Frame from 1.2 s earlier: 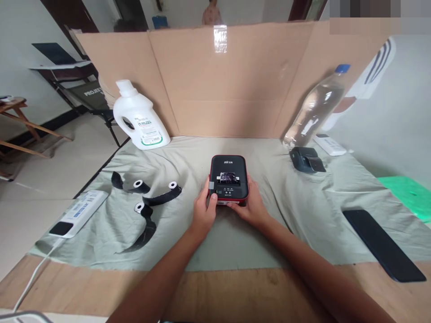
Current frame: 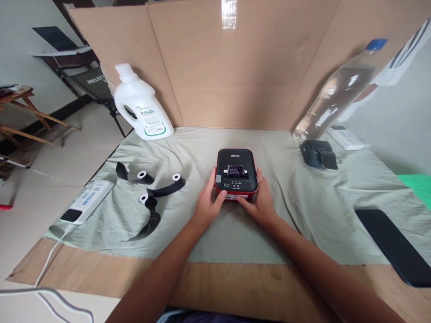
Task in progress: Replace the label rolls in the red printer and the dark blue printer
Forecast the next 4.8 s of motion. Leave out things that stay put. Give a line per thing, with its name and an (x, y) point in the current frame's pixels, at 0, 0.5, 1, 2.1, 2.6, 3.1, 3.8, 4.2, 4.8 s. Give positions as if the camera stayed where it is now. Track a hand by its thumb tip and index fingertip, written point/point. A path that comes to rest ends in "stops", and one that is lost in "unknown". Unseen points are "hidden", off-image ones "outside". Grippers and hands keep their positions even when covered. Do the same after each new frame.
red and black label printer: (236, 173) (237, 173) (237, 173) (234, 171) (235, 172) (232, 170) (225, 158) stops
nearly empty black label roll: hidden hidden hidden hidden hidden (231, 169) (168, 162) (172, 162) (174, 162)
left hand: (223, 190)/(215, 169) (224, 191)/(220, 179) (225, 190)/(220, 179) (222, 189)/(221, 177) (221, 190)/(221, 177) (219, 191)/(220, 177) stops
right hand: (237, 196)/(260, 167) (238, 196)/(255, 167) (237, 196)/(255, 167) (241, 163)/(232, 164) (236, 167)/(231, 173) (230, 167)/(227, 165) (169, 160)/(169, 158) (171, 162)/(172, 157) (177, 183)/(179, 182)

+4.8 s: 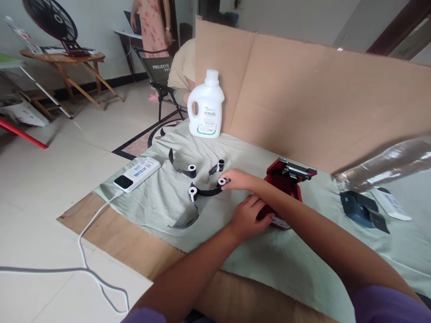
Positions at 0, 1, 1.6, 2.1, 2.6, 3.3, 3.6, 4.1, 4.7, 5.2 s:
red and black label printer: (286, 187) (286, 189) (298, 200) (298, 197) (297, 195) (296, 198) (295, 202) (284, 203) (285, 202) (288, 203)
nearly empty black label roll: (220, 166) (220, 166) (220, 166) (220, 166) (220, 166) (220, 166) (220, 166) (220, 166) (208, 175) (208, 176)
black label roll with white core: (192, 170) (195, 160) (356, 220) (285, 195) (285, 194) (293, 204) hidden hidden hidden hidden
left hand: (272, 215)/(272, 204) (269, 217)/(269, 209) (277, 223)/(275, 201) (282, 231)/(291, 226) (282, 228)/(293, 224) (283, 228)/(293, 229) (280, 229)/(290, 230) (254, 188)/(257, 183) (209, 173)/(215, 160) (279, 198)/(275, 179)
right hand: (222, 189)/(224, 188) (194, 168)/(193, 163) (356, 227)/(338, 204) (288, 198)/(277, 189) (287, 195)/(274, 188) (321, 172)/(309, 174) (311, 192)/(306, 185) (302, 203)/(302, 189) stops

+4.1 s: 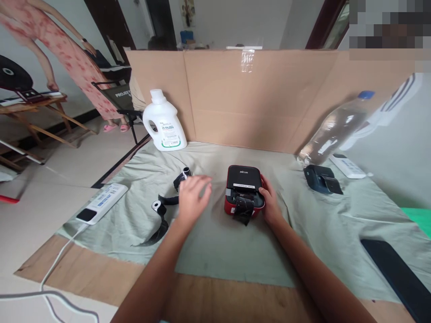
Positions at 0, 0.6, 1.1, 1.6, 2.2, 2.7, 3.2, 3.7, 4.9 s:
red and black label printer: (244, 191) (243, 191) (243, 190) (243, 191) (245, 190) (182, 150) (176, 154) stops
dark blue label printer: (321, 179) (321, 179) (321, 179) (321, 179) (321, 179) (321, 179) (321, 179) (321, 179) (247, 189)
nearly empty black label roll: (187, 173) (174, 184) stops
left hand: (208, 186)/(212, 180) (172, 182)/(179, 168) (234, 188)/(232, 171) (231, 188)/(231, 173) (228, 194)/(230, 185) (167, 152)/(169, 155) (163, 155)/(164, 158) (164, 172)/(165, 162) (235, 237)/(241, 219)
right hand: (259, 187)/(259, 174) (259, 187)/(257, 175) (259, 187)/(257, 176) (259, 190)/(258, 176) (252, 211)/(255, 190) (189, 162)/(190, 142) unknown

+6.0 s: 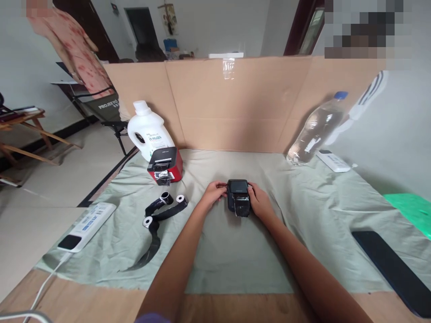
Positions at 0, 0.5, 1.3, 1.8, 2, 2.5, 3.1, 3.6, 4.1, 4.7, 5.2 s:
black label roll with white core: (150, 223) (150, 223) (150, 223) (150, 223) (150, 223) (150, 223) (150, 223) (150, 223) (142, 224) (159, 225) (232, 197)
black label roll with white core: hidden hidden (238, 190) (240, 185) (240, 185) (229, 177) (98, 239) (103, 244) stops
left hand: (227, 188)/(228, 185) (227, 189)/(228, 186) (232, 174)/(229, 183) (238, 188)/(238, 183) (238, 189)/(239, 185) (225, 179)/(222, 176) (109, 236)/(96, 248) (117, 240)/(97, 257) (151, 222)/(142, 220) (166, 227)/(159, 227) (238, 210)/(232, 208)
right hand: (250, 187)/(245, 183) (250, 186)/(248, 180) (251, 187)/(249, 180) (250, 187)/(249, 180) (250, 187)/(249, 180) (252, 186)/(250, 180) (253, 184)/(250, 180) (252, 184)/(250, 181) (252, 185)/(249, 181) (246, 187)/(242, 184) (239, 189)/(232, 186)

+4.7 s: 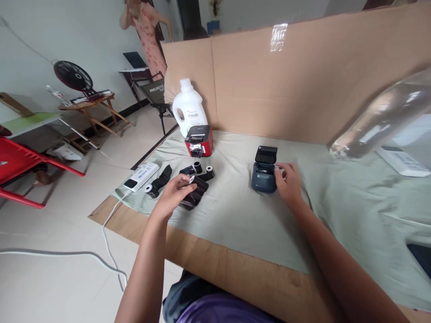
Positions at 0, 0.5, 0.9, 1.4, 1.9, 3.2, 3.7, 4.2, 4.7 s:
dark blue label printer: (265, 173) (266, 172) (263, 174) (263, 175) (263, 176) (263, 180) (263, 180) (264, 179) (282, 170)
black label roll with white core: (193, 182) (259, 174) (264, 171) (262, 172) (264, 174) hidden hidden hidden hidden
left hand: (198, 184)/(192, 184) (263, 184)/(257, 184) (268, 185)/(262, 195) (268, 186)/(267, 200) (263, 190)/(261, 206) (263, 191)/(260, 209) (264, 192)/(260, 210) (254, 166)/(252, 170) (279, 160)/(270, 156)
right hand: (275, 168)/(271, 166) (267, 169)/(260, 164) (270, 166)/(263, 163) (268, 162)/(268, 159) (272, 160)/(272, 158) (266, 171)/(264, 164) (266, 169)/(269, 161) (279, 166)/(273, 167) (304, 162)/(295, 158)

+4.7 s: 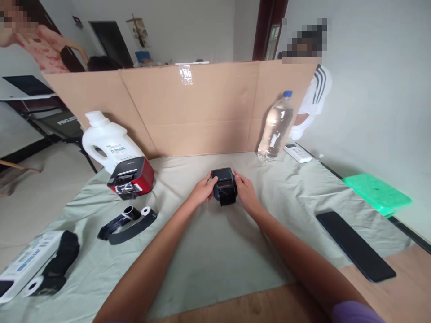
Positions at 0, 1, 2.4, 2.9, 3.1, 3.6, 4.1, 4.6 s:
red and black label printer: (131, 178) (131, 178) (143, 175) (200, 193) (201, 194) (204, 195) stops
dark blue label printer: (224, 185) (282, 170) stops
right hand: (236, 174)/(230, 171) (297, 163)/(287, 168) (151, 185)/(157, 164) (212, 213)/(217, 189) (212, 214)/(218, 189) stops

